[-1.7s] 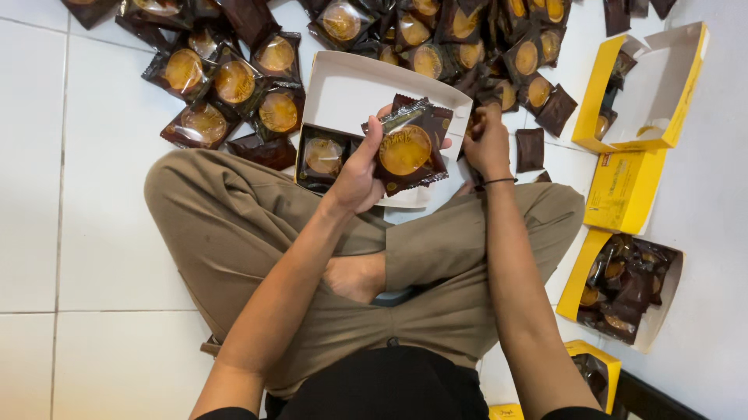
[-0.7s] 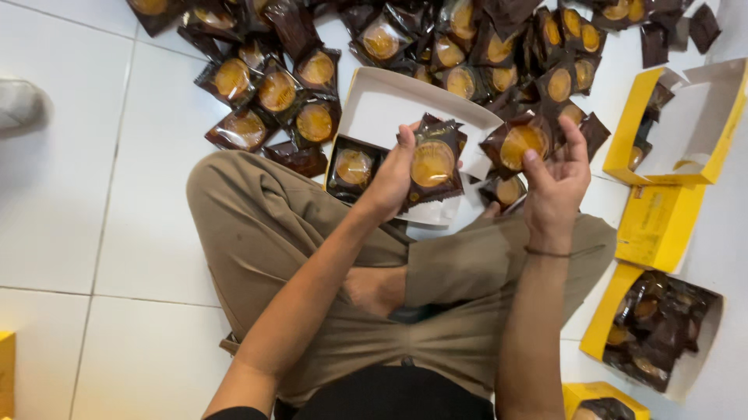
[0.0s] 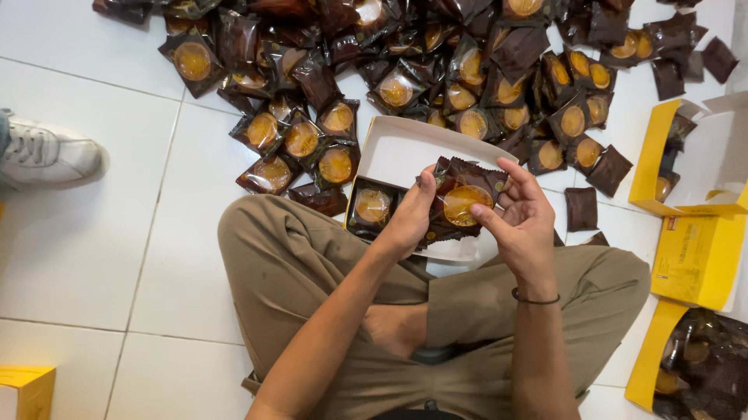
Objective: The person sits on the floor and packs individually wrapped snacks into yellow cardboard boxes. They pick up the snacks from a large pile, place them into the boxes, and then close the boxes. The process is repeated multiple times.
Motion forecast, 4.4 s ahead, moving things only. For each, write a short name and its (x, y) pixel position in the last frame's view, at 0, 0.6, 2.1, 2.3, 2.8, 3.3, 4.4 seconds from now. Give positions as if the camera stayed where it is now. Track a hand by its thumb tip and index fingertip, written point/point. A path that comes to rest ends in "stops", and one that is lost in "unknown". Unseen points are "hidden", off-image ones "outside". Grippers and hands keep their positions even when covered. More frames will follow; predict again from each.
stack of brown wrapped snacks: (458, 198) (462, 203) (446, 199) (454, 184) (456, 218) (446, 215) (469, 207)
brown wrapped snack: (466, 205) (465, 206) (525, 207) (449, 212) (549, 203) outside hidden
left hand: (421, 179)/(457, 170) (420, 180)/(458, 173) (408, 185)/(461, 167) (417, 173)/(449, 156) (458, 224)/(451, 215) (443, 216)/(430, 203) (440, 188)/(458, 172)
right hand: (479, 212)/(508, 166) (473, 214)/(502, 166) (557, 203)/(540, 189) (473, 206)/(469, 212) (560, 220)/(569, 212) (715, 355)/(716, 352) (480, 206)/(498, 183)

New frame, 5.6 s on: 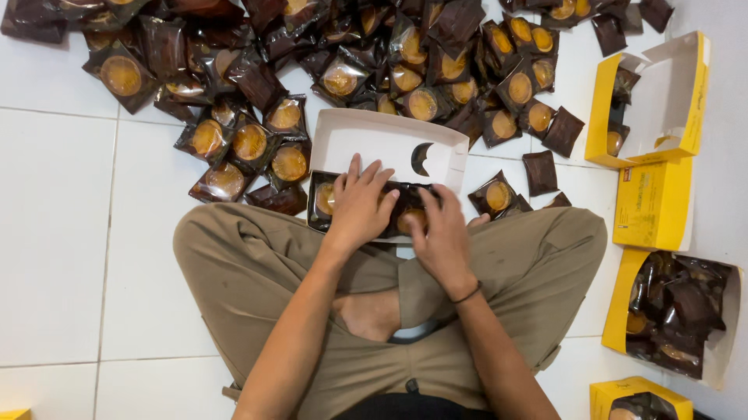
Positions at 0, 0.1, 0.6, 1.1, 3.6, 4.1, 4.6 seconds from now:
yellow cardboard snack box: (386, 177) (386, 177) (393, 199) (389, 218) hidden hidden hidden
stack of brown wrapped snacks: (407, 213) (402, 212) (398, 228) hidden hidden hidden hidden
left hand: (399, 200)/(393, 180) (396, 218)/(388, 196) (337, 170)/(305, 121) (358, 245)/(365, 200) outside outside unknown
right hand: (409, 221)/(422, 193) (388, 241)/(412, 199) (439, 207)/(486, 173) (415, 259)/(420, 207) unknown

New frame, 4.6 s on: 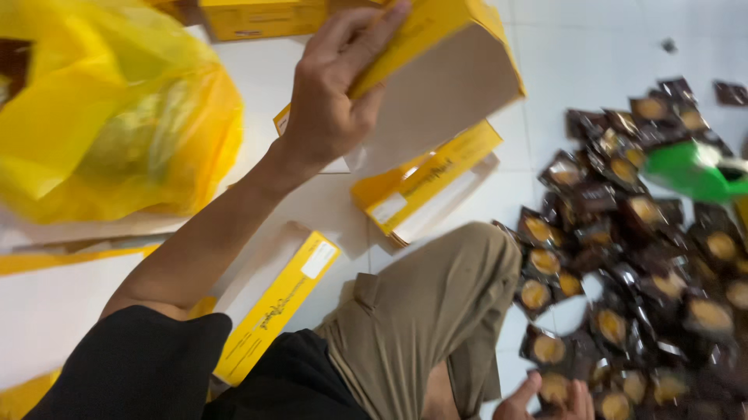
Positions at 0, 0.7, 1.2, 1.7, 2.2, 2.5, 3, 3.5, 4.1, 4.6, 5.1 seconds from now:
yellow cardboard snack box: (430, 182) outside (591, 414) (584, 408) (584, 408) (584, 408) (584, 408) (584, 408) outside outside outside
yellow cardboard snack box: (427, 76) (433, 191) stops
stack of brown wrapped snacks: hidden hidden hidden (592, 334) (604, 373) (625, 370) (610, 341) (629, 355) (497, 419) (529, 391) (531, 370)
left hand: (377, 85)/(400, 12) (569, 408)/(600, 406) (617, 393)/(621, 385) (619, 346)/(609, 337) (628, 375)/(620, 364) (639, 349)/(643, 346) (631, 321)/(619, 321) (645, 358)/(654, 339) (577, 392)/(614, 370) (555, 386)/(582, 370) (613, 375)/(613, 362)
right hand: (540, 378)/(578, 390) (501, 407)/(499, 402) (594, 398)/(597, 389) (668, 367)/(685, 368) (670, 373)/(698, 363) outside (716, 411)/(695, 410) (685, 370)/(723, 373) outside/(517, 413) (536, 369)/(548, 376) (604, 419)/(618, 406)

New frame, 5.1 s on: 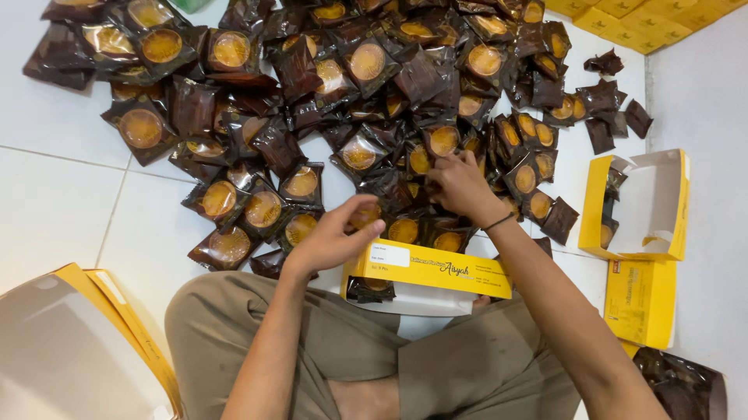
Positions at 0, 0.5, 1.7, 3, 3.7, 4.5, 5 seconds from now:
stack of brown wrapped snacks: (365, 213) (336, 184) (428, 324) (406, 289) stops
stack of brown wrapped snacks: hidden hidden hidden hidden (377, 197) (358, 184) (353, 184)
left hand: (385, 234)/(379, 207) (353, 190)/(341, 183) (384, 310)/(386, 219) (379, 197)/(371, 180) (383, 194)/(382, 182) (352, 181)/(367, 166) (336, 177)/(356, 183)
right hand: (437, 206)/(430, 187) (428, 152)/(440, 124) (432, 326)/(436, 296) (458, 235)/(473, 173) (410, 193)/(415, 154) (363, 255)/(369, 214) (412, 166)/(433, 163)

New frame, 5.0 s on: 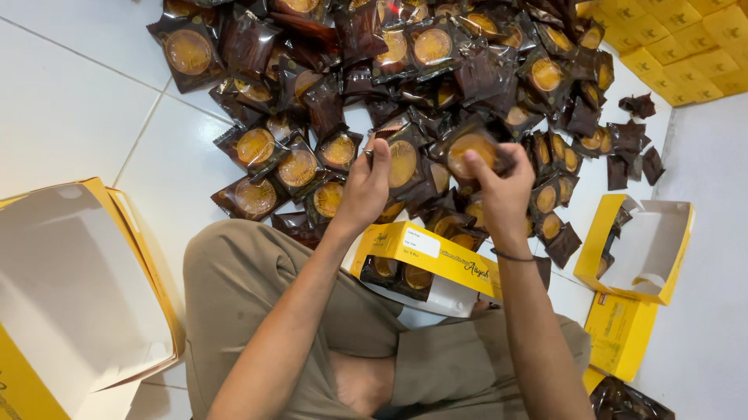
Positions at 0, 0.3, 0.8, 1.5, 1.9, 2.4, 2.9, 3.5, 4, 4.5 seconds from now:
yellow cardboard snack box: (428, 266) (428, 266) (428, 266) (447, 260) (435, 263) (402, 263) (441, 250) (519, 52) stops
yellow cardboard snack box: (82, 297) (82, 297) (82, 297) (82, 297) (82, 297) (82, 297) (82, 297) (60, 324) (433, 264) (397, 247)
stack of brown wrapped snacks: (400, 163) (417, 184) (440, 230) (461, 290) (462, 303) hidden hidden hidden hidden hidden
left hand: (390, 152)/(402, 163) (406, 161)/(425, 146) (442, 212)/(461, 188) (401, 264)/(415, 211) (392, 253)/(402, 234) (390, 302)/(407, 243) (436, 294)/(459, 244) outside (453, 265)/(489, 249) (415, 292)/(416, 266)
right hand: (467, 159)/(486, 161) (435, 196)/(436, 186) (427, 251)/(487, 190) (431, 298)/(451, 291) (486, 311)/(521, 294) (430, 322)/(441, 272) (489, 283)/(484, 264) (534, 99)/(547, 93) (476, 307)/(502, 261) (486, 222)/(513, 193)

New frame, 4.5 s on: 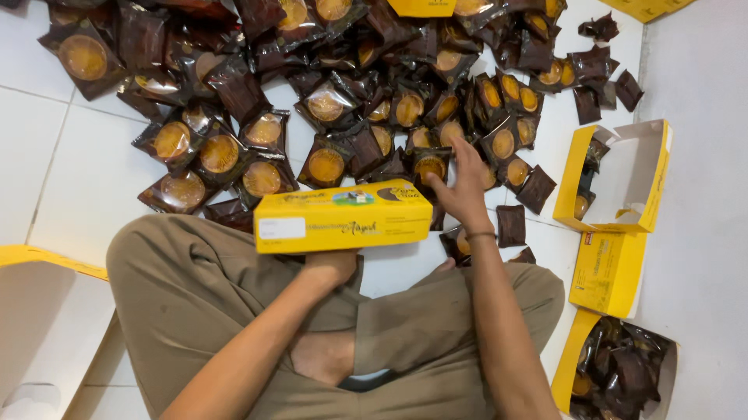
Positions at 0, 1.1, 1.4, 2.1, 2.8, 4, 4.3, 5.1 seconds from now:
yellow cardboard snack box: (341, 219) (324, 208) stops
stack of brown wrapped snacks: hidden (392, 244) (396, 247) (376, 239) (380, 241) (377, 241) (373, 237) (406, 256)
brown wrapped snack: hidden (422, 149) (422, 149) (428, 160) (442, 254) (643, 380) hidden hidden
brown wrapped snack: hidden hidden hidden hidden hidden hidden (644, 376) (458, 246)
left hand: (366, 261)/(367, 236) (394, 223)/(382, 214) (400, 245)/(387, 217) (378, 220)/(359, 202) (387, 224)/(370, 210) (388, 229)/(357, 202) (377, 229)/(366, 202) (428, 238)/(390, 226)
right hand: (429, 179)/(452, 143) (442, 242)/(435, 245) (424, 161)/(440, 168) (445, 179)/(449, 184) (449, 290)/(479, 265) (598, 373)/(633, 381) (624, 373)/(658, 394) (477, 258)/(474, 250)

